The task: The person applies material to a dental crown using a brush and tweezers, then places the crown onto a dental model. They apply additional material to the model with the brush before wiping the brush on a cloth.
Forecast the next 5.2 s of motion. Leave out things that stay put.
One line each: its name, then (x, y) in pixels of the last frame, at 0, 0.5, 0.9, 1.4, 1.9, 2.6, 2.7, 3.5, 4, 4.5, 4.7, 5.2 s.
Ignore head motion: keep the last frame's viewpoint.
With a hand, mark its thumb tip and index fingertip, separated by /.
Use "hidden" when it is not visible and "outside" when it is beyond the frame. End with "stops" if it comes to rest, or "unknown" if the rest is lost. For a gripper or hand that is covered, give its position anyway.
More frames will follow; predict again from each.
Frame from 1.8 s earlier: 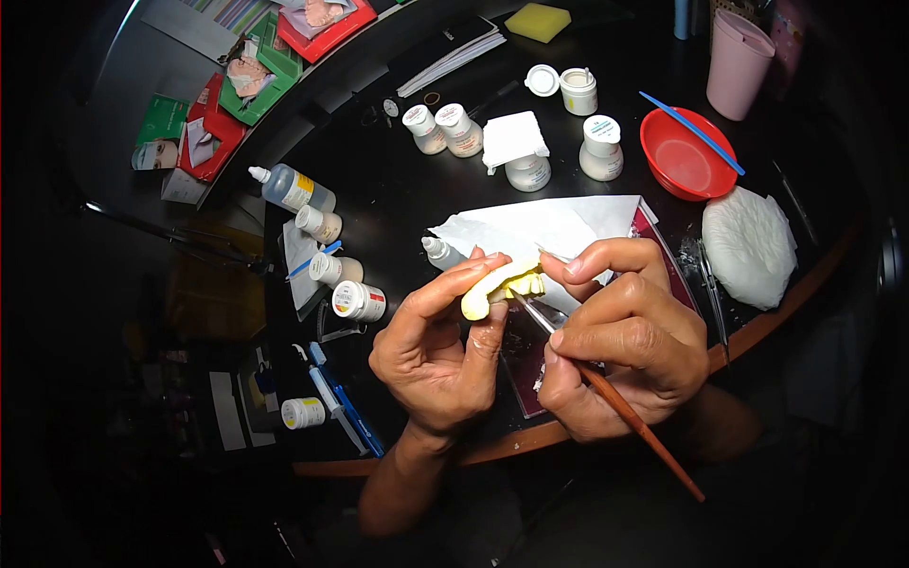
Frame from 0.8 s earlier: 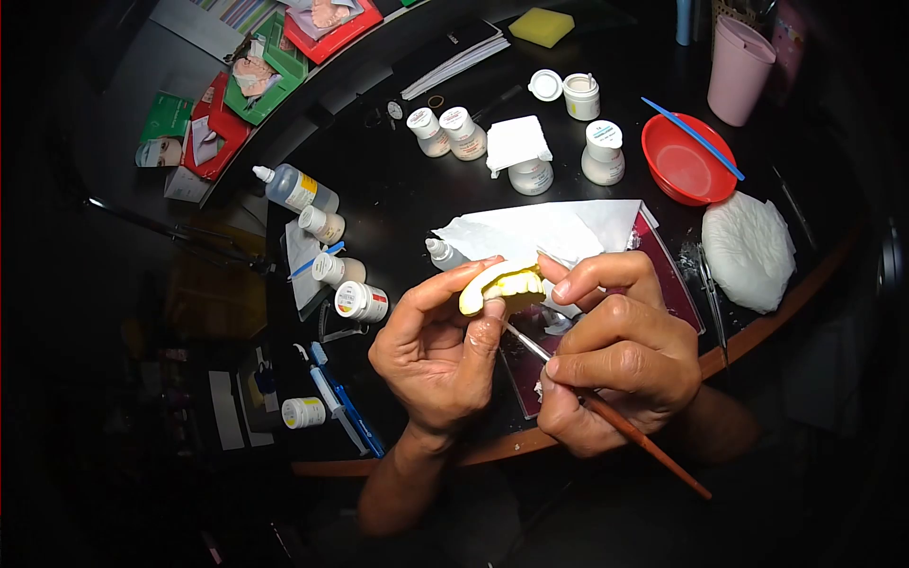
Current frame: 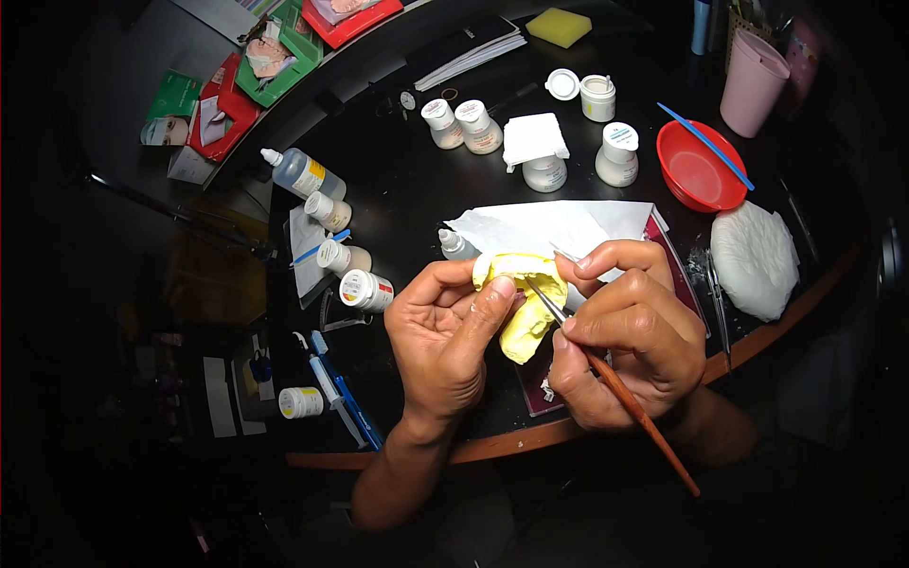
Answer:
yellow dental arch model: (530, 294) (521, 296) (549, 296) (551, 292) (556, 307) (547, 305) (554, 297) (540, 289) (545, 289) (541, 295) stops
wooden-handled brush: (616, 386) (622, 336) (657, 316) (666, 303) (654, 327) (623, 334) (631, 330) (587, 377) (597, 385) (643, 365) (639, 367) (630, 361)
left hand: (498, 286)/(493, 262) (491, 277)/(494, 265) (512, 296)/(495, 228) (531, 299)/(509, 236) (517, 308)/(514, 258) (512, 302)/(522, 275) (511, 297)/(519, 269) (502, 292)/(510, 263) (500, 290)/(511, 265) (480, 291)/(518, 271) (478, 285)/(517, 268) (492, 288)/(530, 267)
right hand: (571, 335)/(574, 330) (546, 295)/(558, 262) (577, 269)/(574, 261) (579, 260)/(572, 259) (574, 279)/(578, 269) (566, 283)/(560, 262) (592, 296)/(576, 259) (570, 340)/(550, 341) (572, 347)/(556, 345) (620, 346)/(612, 329) (609, 346)/(604, 329) (596, 339)/(595, 321)

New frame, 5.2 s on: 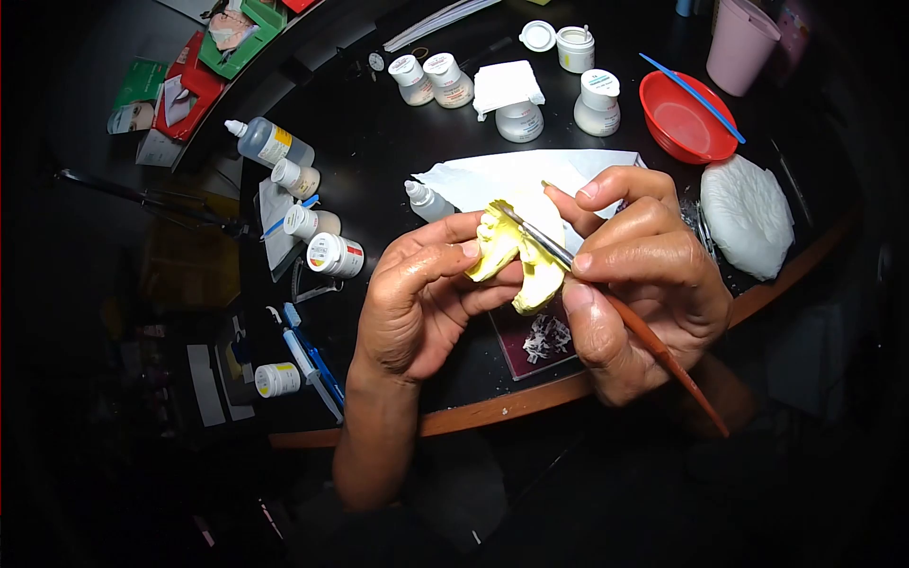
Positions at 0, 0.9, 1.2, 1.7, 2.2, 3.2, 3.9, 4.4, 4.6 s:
yellow dental arch model: (516, 250) (403, 172) (354, 188) (346, 204) (276, 201) (508, 226) (544, 225) stops
wooden-handled brush: (623, 311) (690, 295) (680, 276) (625, 231) (603, 226) (522, 176) stops
left hand: (462, 238)/(504, 216) (372, 203)/(369, 168) (345, 213)/(322, 175) (354, 216)/(259, 168) (278, 224)/(201, 202) (489, 249)/(428, 150) (490, 220)/(482, 177) (496, 225)/(488, 187) (497, 227)/(491, 190)
right hand: (582, 288)/(580, 264) (644, 262)/(638, 250) (644, 224)/(624, 212) (596, 200)/(575, 193) (592, 205)/(564, 203) (539, 225)/(519, 178) (550, 185)/(557, 217) (552, 190)/(559, 225) (551, 191)/(559, 231)

